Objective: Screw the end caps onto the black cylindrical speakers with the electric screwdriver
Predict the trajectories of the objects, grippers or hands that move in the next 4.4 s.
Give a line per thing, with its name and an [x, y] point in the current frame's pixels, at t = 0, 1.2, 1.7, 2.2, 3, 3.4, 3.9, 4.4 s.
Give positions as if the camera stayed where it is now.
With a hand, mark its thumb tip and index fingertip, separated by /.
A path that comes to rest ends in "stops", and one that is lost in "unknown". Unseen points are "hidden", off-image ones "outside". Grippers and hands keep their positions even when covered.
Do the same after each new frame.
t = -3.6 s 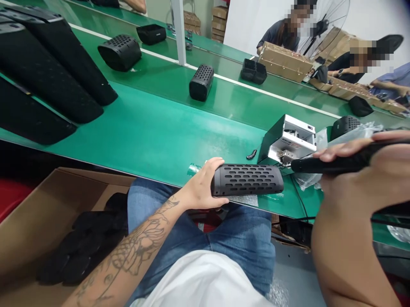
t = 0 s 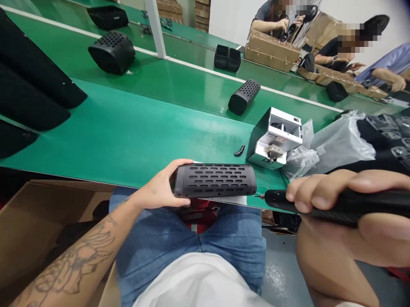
black electric screwdriver: [343, 206] [308, 190] [332, 134] [300, 197] [277, 181] [296, 176] [331, 135] [268, 210]
black cylindrical speaker: [215, 181] [217, 180] [221, 179] [222, 178] [219, 178] [221, 179] [224, 179] [224, 180]
left hand: [189, 199]/[192, 162] [191, 200]/[193, 163] [198, 202]/[196, 163] [199, 202]/[196, 164] [200, 202]/[197, 165] [200, 202]/[196, 164] [200, 201]/[198, 165] [203, 203]/[198, 164]
right hand: [365, 216]/[357, 190] [306, 199]/[296, 183] [312, 125]/[310, 133] [338, 201]/[315, 174] [245, 185]/[248, 176] [272, 187]/[265, 168] [313, 123]/[310, 131] unknown

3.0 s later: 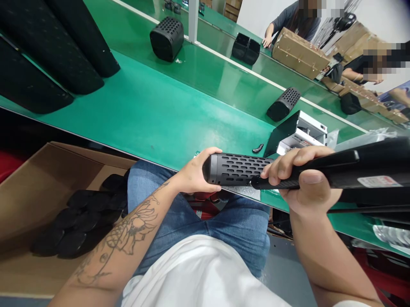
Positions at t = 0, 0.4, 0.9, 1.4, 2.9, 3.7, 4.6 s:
black electric screwdriver: [340, 171] [364, 168] [368, 145] [348, 190] [279, 168] [368, 145] [401, 195]
left hand: [219, 188]/[221, 153] [218, 188]/[220, 152] [218, 188]/[222, 153] [221, 190]/[223, 153] [224, 192]/[225, 155] [233, 217]/[260, 216] [250, 185]/[261, 164]
right hand: [303, 171]/[298, 166] [337, 175]/[320, 160] [351, 130]/[345, 138] outside/[375, 174] [239, 183]/[245, 173] [346, 131]/[342, 136] [355, 184]/[354, 177]

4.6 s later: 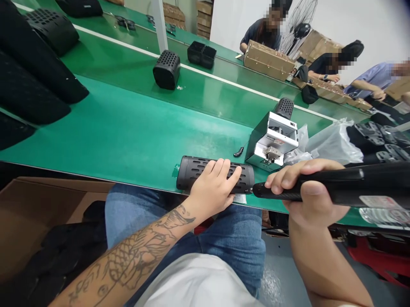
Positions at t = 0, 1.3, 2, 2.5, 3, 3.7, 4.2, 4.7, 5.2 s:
black electric screwdriver: [340, 186] [322, 178] [330, 139] [307, 183] [282, 172] [293, 173] [327, 139] [262, 188] [225, 171]
black cylindrical speaker: [215, 175] [216, 175] [225, 175] [215, 181] [207, 181] [213, 179] [218, 177] [210, 182] [200, 184]
left hand: [231, 191]/[239, 169] [232, 192]/[239, 169] [237, 196]/[245, 167] [199, 198]/[198, 159] [198, 197]/[201, 163] [200, 196]/[202, 163] [201, 196]/[202, 164] [204, 198]/[203, 164] [205, 200]/[203, 165]
right hand: [303, 181]/[304, 173] [283, 186]/[286, 177] [305, 132]/[306, 137] [293, 185]/[292, 169] [249, 176]/[255, 171] [283, 167]/[282, 158] [307, 132]/[310, 137] [254, 197]/[259, 172] [191, 182]/[199, 172]

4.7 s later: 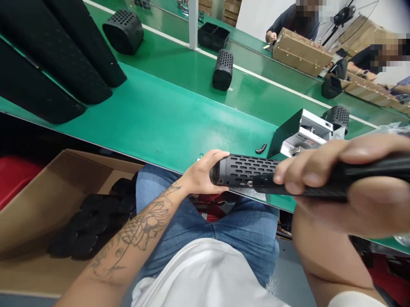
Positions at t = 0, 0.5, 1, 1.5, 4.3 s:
black electric screwdriver: [343, 179] [300, 159] [300, 165] [369, 165] [399, 210]
black cylindrical speaker: [245, 172] [234, 173] [234, 173] [248, 174] [291, 100]
black cylindrical speaker: [223, 69] [223, 69] [223, 69] [223, 69] [254, 167]
left hand: [226, 188]/[230, 155] [227, 190]/[230, 156] [227, 190]/[230, 158] [224, 193]/[229, 166] [209, 184]/[219, 151]
right hand: [334, 187]/[335, 164] [250, 167]/[257, 159] [239, 181]/[249, 174] outside outside

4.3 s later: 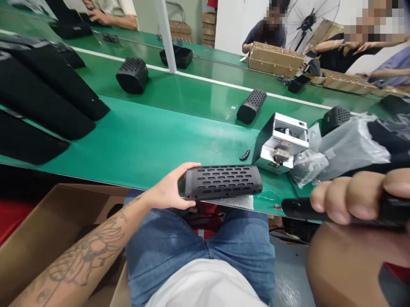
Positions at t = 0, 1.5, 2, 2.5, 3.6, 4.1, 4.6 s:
black electric screwdriver: [356, 210] [320, 174] [334, 141] [266, 189] [288, 186] [337, 139] [254, 195]
black cylindrical speaker: [223, 182] [219, 180] [221, 180] [216, 182] [215, 184] [221, 182] [213, 186]
left hand: [193, 202]/[199, 166] [195, 201]/[204, 166] [200, 202]/[201, 164] [203, 203]/[203, 166] [204, 203]/[203, 167] stops
right hand: [401, 219]/[384, 199] [319, 169]/[316, 158] [314, 131]/[322, 135] [301, 191]/[274, 172] [318, 182]/[299, 162] [318, 130]/[320, 137] [269, 215]/[269, 174]

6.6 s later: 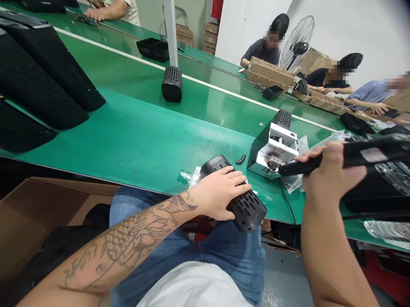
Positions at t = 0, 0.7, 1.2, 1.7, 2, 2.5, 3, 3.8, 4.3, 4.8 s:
black electric screwdriver: [346, 156] [328, 189] [318, 188] [319, 179] [327, 150] [315, 189] [280, 179] [272, 177] [324, 143] [313, 169]
black cylindrical speaker: [233, 193] [219, 184] [220, 186] [222, 184] [223, 185] [224, 184] [222, 183] [219, 184] [225, 183] [227, 183]
left hand: [234, 218]/[254, 193] [237, 202]/[232, 174] [235, 203]/[231, 173] [237, 201]/[231, 173] [240, 200]/[234, 171] [198, 200]/[197, 157] [200, 203]/[199, 164] [201, 204]/[201, 166] stops
right hand: [326, 147]/[328, 153] [313, 191]/[305, 180] [291, 194]/[292, 186] [323, 170]/[319, 166] [309, 142]/[310, 146] [345, 188]/[329, 172] [265, 182]/[262, 172] [239, 187]/[245, 178] [309, 134]/[309, 140] [333, 152]/[330, 155]

